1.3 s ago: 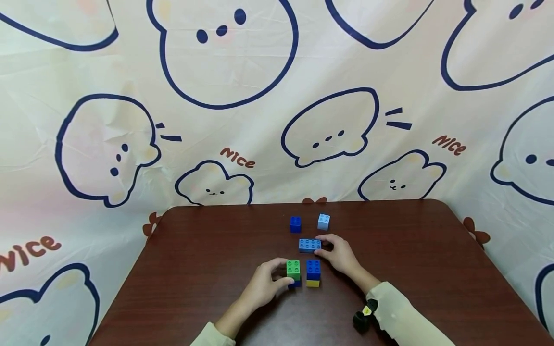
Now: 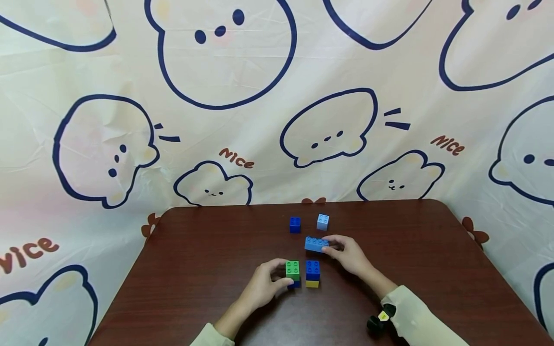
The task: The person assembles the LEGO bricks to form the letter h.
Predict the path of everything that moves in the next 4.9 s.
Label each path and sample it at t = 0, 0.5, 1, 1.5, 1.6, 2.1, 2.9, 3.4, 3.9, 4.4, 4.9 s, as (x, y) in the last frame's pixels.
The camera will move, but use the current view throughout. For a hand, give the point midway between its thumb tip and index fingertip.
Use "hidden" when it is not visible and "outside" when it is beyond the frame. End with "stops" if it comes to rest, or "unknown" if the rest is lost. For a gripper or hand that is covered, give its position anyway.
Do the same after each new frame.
long light blue 2x4 brick: (316, 244) (316, 243) (313, 248) (304, 259) (303, 260) (300, 264) stops
right hand: (316, 245) (316, 243) (313, 247) (304, 257) (303, 259) (300, 263) stops

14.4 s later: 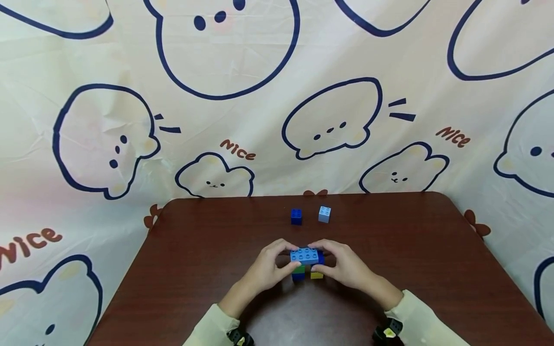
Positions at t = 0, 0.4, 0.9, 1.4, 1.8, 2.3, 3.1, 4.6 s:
left hand: (295, 258) (295, 258) (295, 259) (294, 259) (294, 258) (294, 258) (281, 211) (289, 214)

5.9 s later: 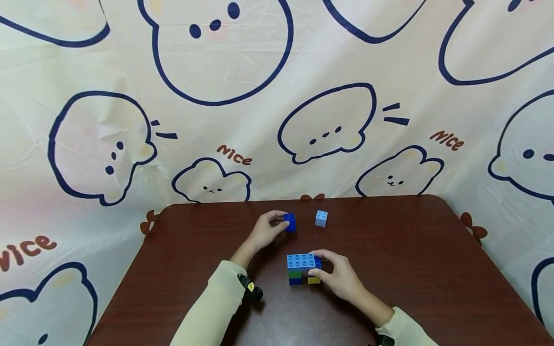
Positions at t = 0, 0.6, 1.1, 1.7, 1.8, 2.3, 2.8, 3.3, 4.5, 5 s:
dark blue 2x2 brick: (289, 222) (289, 229) (289, 239) (291, 248) (292, 251) (293, 254) stops
left hand: (283, 219) (281, 226) (283, 236) (284, 244) (285, 247) (287, 249) stops

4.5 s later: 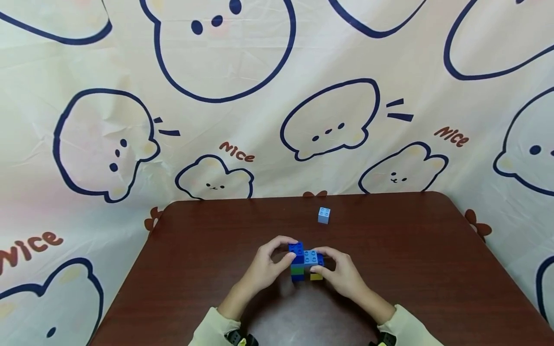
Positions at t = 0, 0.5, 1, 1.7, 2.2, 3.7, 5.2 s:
right hand: (305, 259) (305, 260) (305, 260) (305, 260) (311, 248) (323, 210) (321, 221)

